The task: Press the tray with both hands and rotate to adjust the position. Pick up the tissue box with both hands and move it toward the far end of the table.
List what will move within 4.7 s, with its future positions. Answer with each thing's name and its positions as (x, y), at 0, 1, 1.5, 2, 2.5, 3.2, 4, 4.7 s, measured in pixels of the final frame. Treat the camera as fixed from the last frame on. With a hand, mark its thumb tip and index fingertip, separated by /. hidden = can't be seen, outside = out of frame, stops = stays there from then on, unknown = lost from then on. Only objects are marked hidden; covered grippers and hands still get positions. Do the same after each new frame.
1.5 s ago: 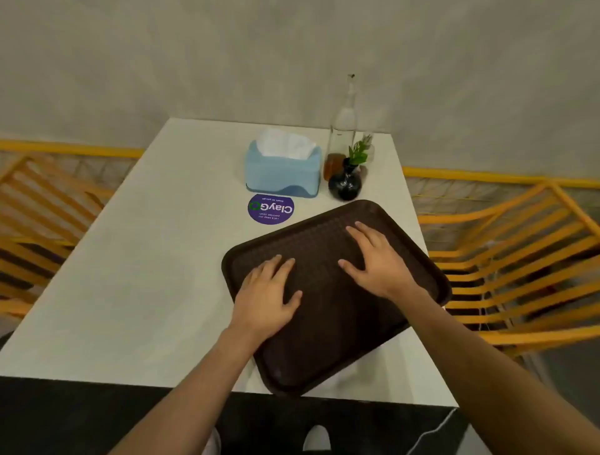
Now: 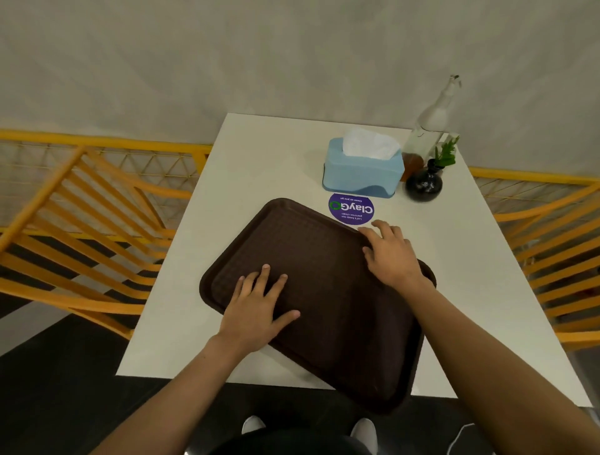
dark brown plastic tray: (319, 296) (270, 274) (260, 268) (247, 243) (253, 244) (250, 247) (247, 241) (247, 241)
left hand: (298, 309)/(283, 272) (237, 269)/(218, 242) (210, 261)/(192, 238) (196, 233)/(181, 210) (206, 239)/(187, 213) (202, 243)/(184, 215) (214, 225)/(209, 201) (356, 180)/(320, 145)
right hand: (365, 249)/(364, 228) (328, 266)/(341, 236) (312, 270)/(332, 243) (289, 249)/(317, 226) (294, 254)/(323, 233) (291, 258)/(321, 236) (324, 241)/(340, 229) (382, 181)/(409, 161)

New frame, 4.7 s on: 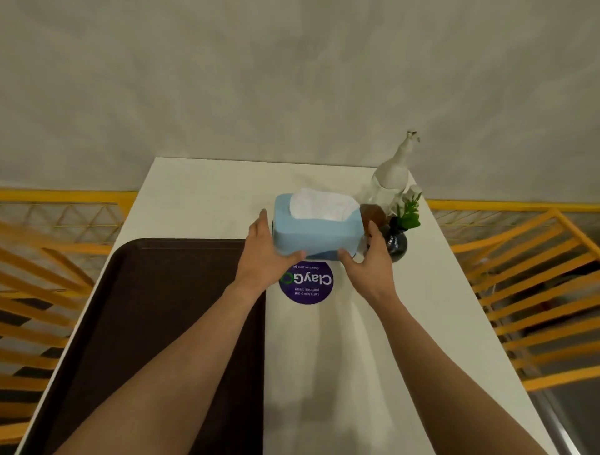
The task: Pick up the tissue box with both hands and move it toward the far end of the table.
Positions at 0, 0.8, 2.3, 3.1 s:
light blue tissue box: (318, 226) (299, 210) (188, 170) (193, 158)
left hand: (308, 255)/(263, 209) (286, 229)/(265, 195) (161, 180)/(142, 149) (168, 175)/(144, 139)
right hand: (339, 249)/(369, 222) (321, 231)/(337, 214) (190, 178)/(218, 170) (202, 172)/(223, 159)

